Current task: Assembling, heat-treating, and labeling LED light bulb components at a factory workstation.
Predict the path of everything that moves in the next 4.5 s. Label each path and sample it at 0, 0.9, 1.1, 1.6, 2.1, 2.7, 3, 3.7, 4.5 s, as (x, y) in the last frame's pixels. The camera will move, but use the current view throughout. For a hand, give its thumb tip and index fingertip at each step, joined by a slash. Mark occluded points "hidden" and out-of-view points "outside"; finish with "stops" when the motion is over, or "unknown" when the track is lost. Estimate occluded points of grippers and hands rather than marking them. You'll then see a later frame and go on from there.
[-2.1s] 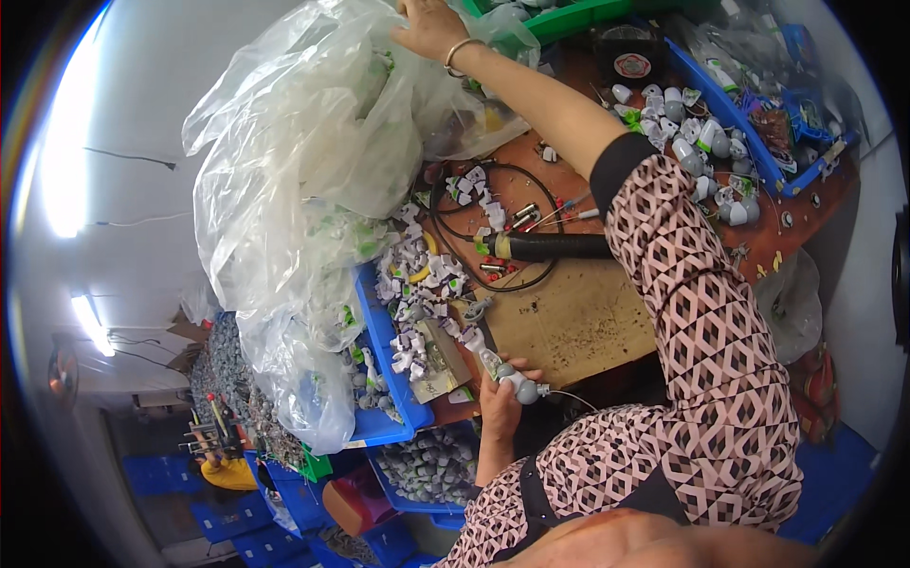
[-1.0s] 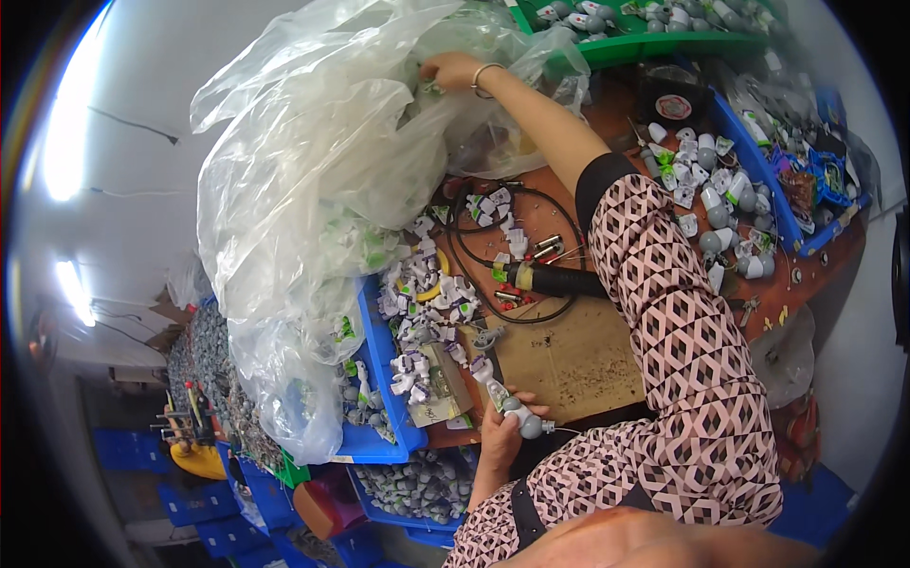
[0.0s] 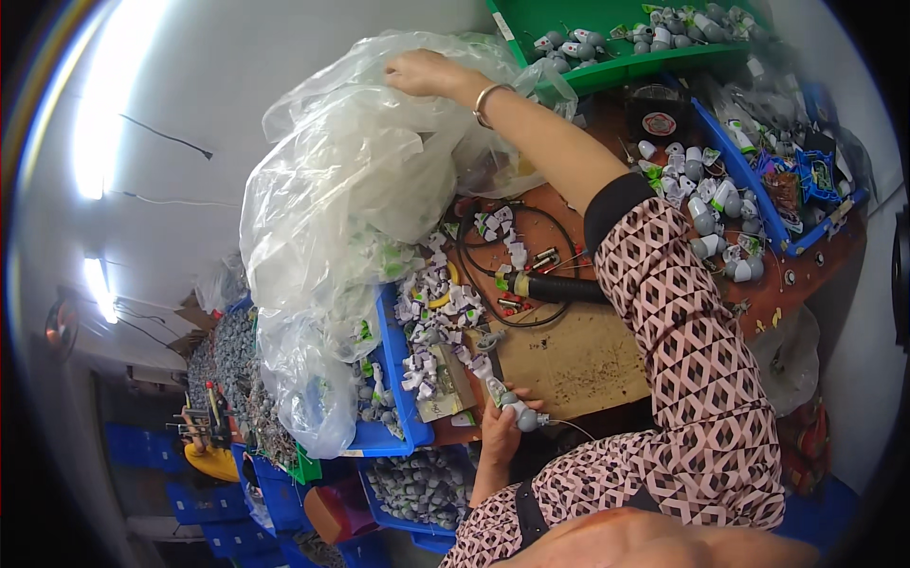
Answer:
large clear plastic bag: (355, 163) (358, 183) (357, 186) (361, 180) (363, 177) (355, 190) (352, 197) (346, 201) (345, 212)
right hand: (396, 83)/(392, 73) (377, 95)/(393, 79) (376, 144)/(379, 129) (377, 138)/(378, 127) (398, 103)/(396, 100) (420, 104)/(416, 99) (372, 136)/(368, 135) (362, 173)/(370, 175) (372, 193)/(372, 189)

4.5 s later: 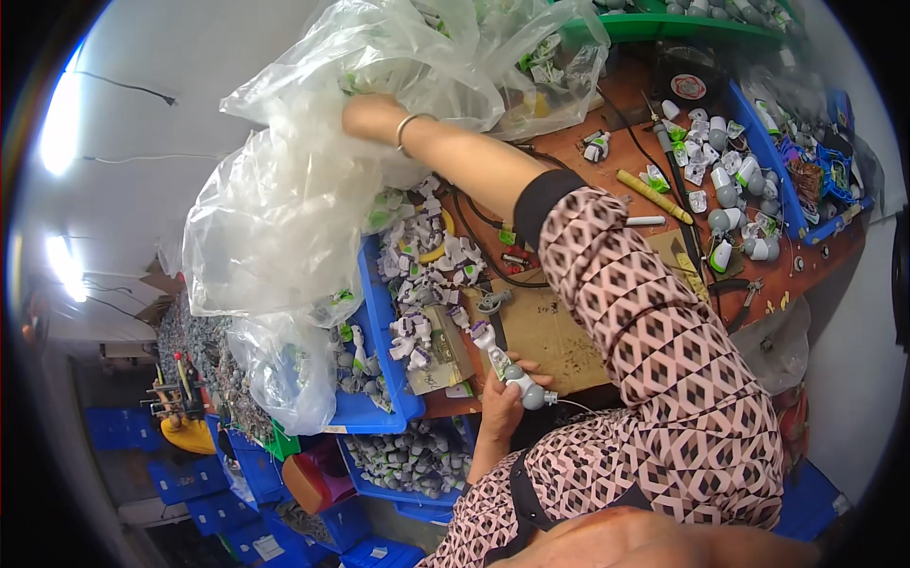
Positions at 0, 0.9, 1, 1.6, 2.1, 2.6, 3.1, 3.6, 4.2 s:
grey and white toy leg assembly with cord: (512, 373) (516, 377) (517, 374) (515, 373) (513, 368) (513, 366) (513, 364) (522, 366) (530, 360)
large clear plastic bag: (321, 153) (305, 163) (311, 157) (325, 151) (328, 137) (327, 139) (303, 176) (384, 114) (425, 64)
right hand: (353, 131)/(353, 127) (355, 93)/(356, 84) (358, 91)/(362, 87) (359, 84)/(359, 87) (365, 69)/(357, 65) (372, 90)/(358, 75) (380, 162)/(359, 158) (394, 64)/(394, 28) (395, 65)/(390, 50)

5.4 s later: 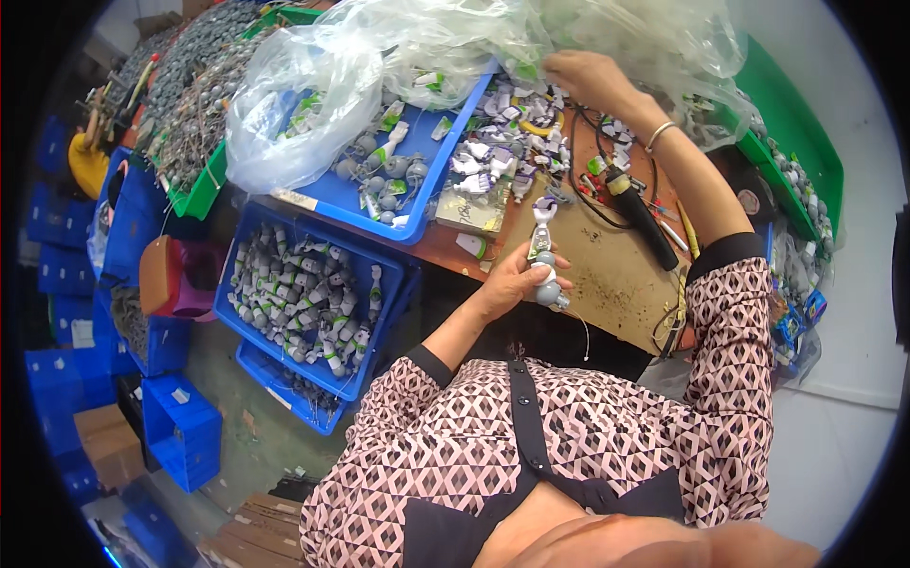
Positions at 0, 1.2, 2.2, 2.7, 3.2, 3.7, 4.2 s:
large clear plastic bag: (633, 45) (604, 6) (607, 13) (612, 21) (613, 26) hidden hidden
white shell piece with green stripe: hidden hidden hidden hidden hidden (605, 246) (599, 266)
right hand: (553, 78)/(549, 66) (490, 20)/(496, 11) (488, 31)/(486, 26) (461, 24)/(462, 12) (471, 29)/(476, 22) (606, 233)/(603, 229) (597, 267)/(610, 262)

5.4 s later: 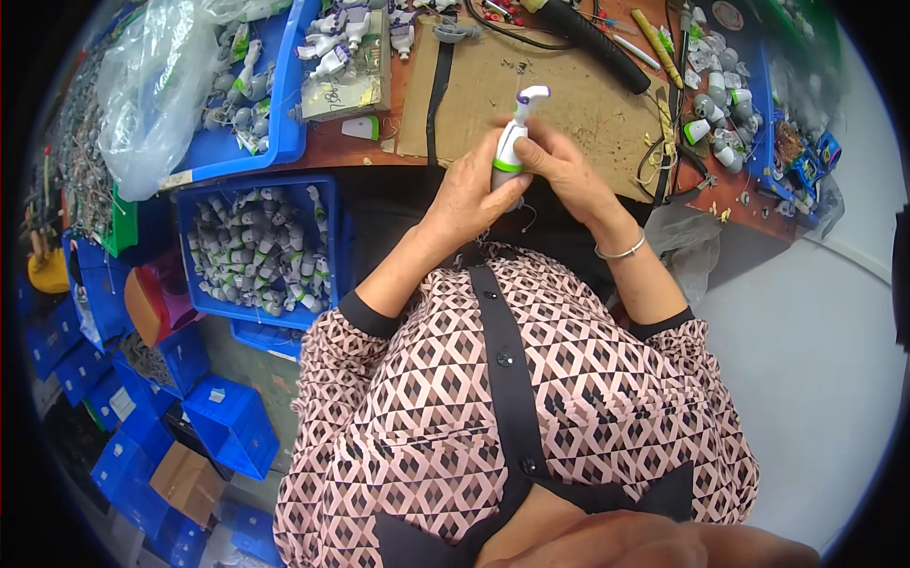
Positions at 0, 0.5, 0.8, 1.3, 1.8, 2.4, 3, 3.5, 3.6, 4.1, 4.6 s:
grey and white toy leg assembly with cord: (508, 162) (489, 192) (481, 207) (488, 226) (461, 219) (465, 211) (461, 225) (439, 217) (456, 207) (459, 197) (461, 191)
white shell piece with green stripe: (510, 148) (498, 183) (489, 204) (495, 223) (470, 200) (471, 205) (472, 207) (448, 193) (459, 184) stops
left hand: (525, 180)/(513, 136) (494, 214)/(503, 166) (502, 216)/(487, 195) (501, 224)/(485, 220) (469, 193)/(486, 225) (478, 208)/(469, 201) (476, 199)/(477, 214) (437, 172)/(463, 212) (457, 178)/(466, 194) (474, 197)/(463, 186) (480, 189)/(462, 186)
right hand: (517, 139)/(502, 130) (525, 179)/(517, 137) (517, 207)/(520, 187) (519, 217)/(520, 206) (486, 166)/(482, 169) (502, 197)/(497, 185) (490, 172)/(482, 177) (441, 131)/(456, 160) (452, 135)/(462, 156) (502, 187)/(495, 173) (494, 172)/(487, 157)

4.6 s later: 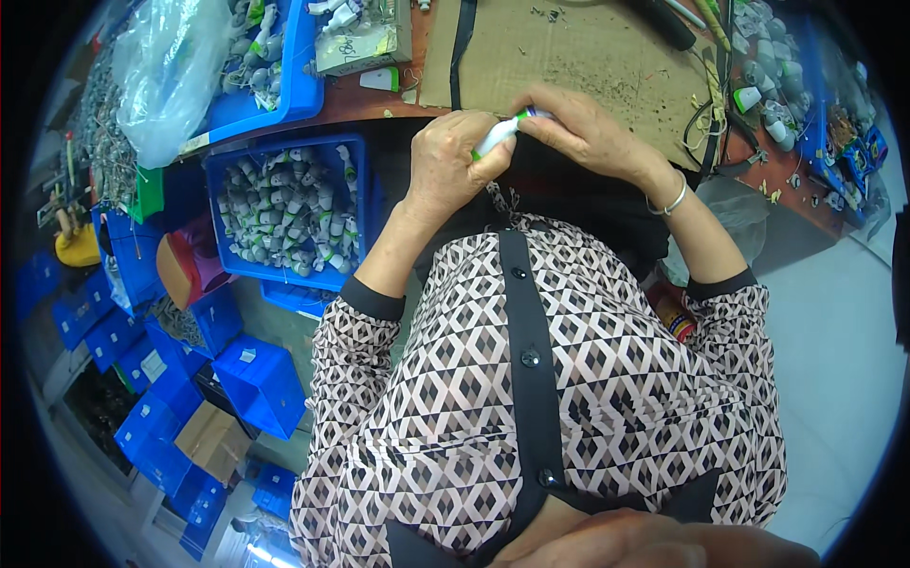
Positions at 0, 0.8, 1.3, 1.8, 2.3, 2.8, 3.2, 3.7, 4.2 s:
grey and white toy leg assembly with cord: (489, 145) (473, 95) (483, 97) (474, 85) (473, 77) (465, 80) (460, 79) (452, 80) (441, 87)
white shell piece with green stripe: (493, 139) (470, 77) (480, 83) (470, 70) (468, 63) (462, 63) (455, 58) hidden hidden
left hand: (510, 144)/(491, 141) (507, 112)/(474, 68) (500, 110)/(475, 64) (495, 89)/(494, 59) (499, 90)/(486, 58) (494, 87)/(465, 50) (477, 81)/(471, 58) (464, 75)/(469, 67) (421, 57)/(464, 58)
right hand: (525, 124)/(517, 109) (500, 64)/(497, 22) (478, 90)/(476, 56) (475, 77)/(489, 54) (475, 74)/(466, 50) (466, 70)/(457, 45) (480, 67)/(462, 47) outside (461, 24)/(473, 21)

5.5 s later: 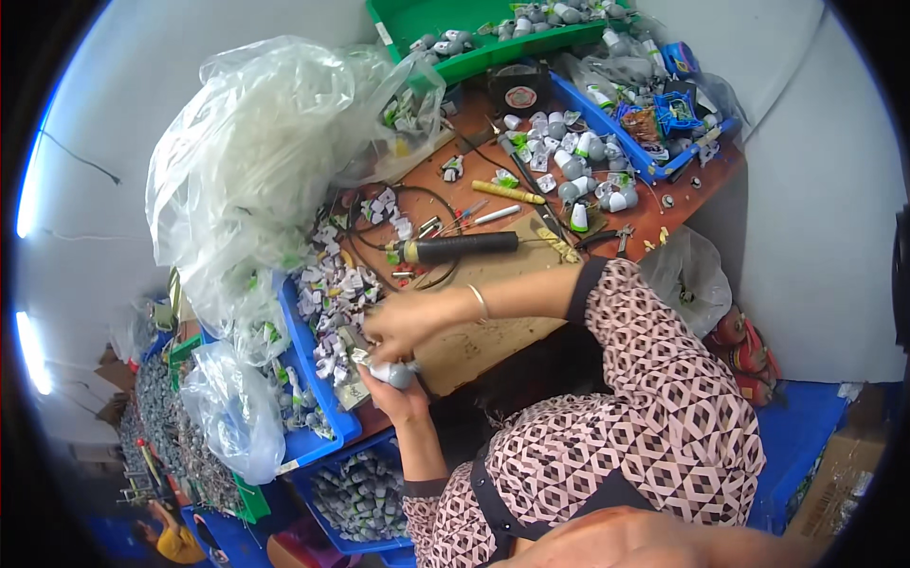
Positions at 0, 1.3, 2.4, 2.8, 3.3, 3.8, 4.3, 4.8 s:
grey and white toy leg assembly with cord: (387, 369) (549, 17) hidden hidden hidden hidden hidden hidden
small clear bag of green and white parts: (235, 409) (235, 409) (229, 426) (227, 432) (221, 439) stops
grey jointed toy leg with cord: hidden hidden (255, 464) (255, 464) (260, 440) (213, 502) (237, 468) (224, 521)
left hand: (358, 360)/(374, 342) (439, 350)/(439, 338) (275, 398)/(263, 385) (254, 420)/(248, 411) (292, 385)/(287, 392) (221, 411)/(231, 396) (242, 409)/(251, 400) (227, 411)/(239, 395)
right hand: (379, 358)/(380, 334) (578, 11)/(562, 10) (501, 308)/(508, 317) (514, 300)/(519, 308) (514, 301)/(518, 309) (513, 304)/(518, 311) (510, 306)/(515, 313) (502, 308)/(506, 313)

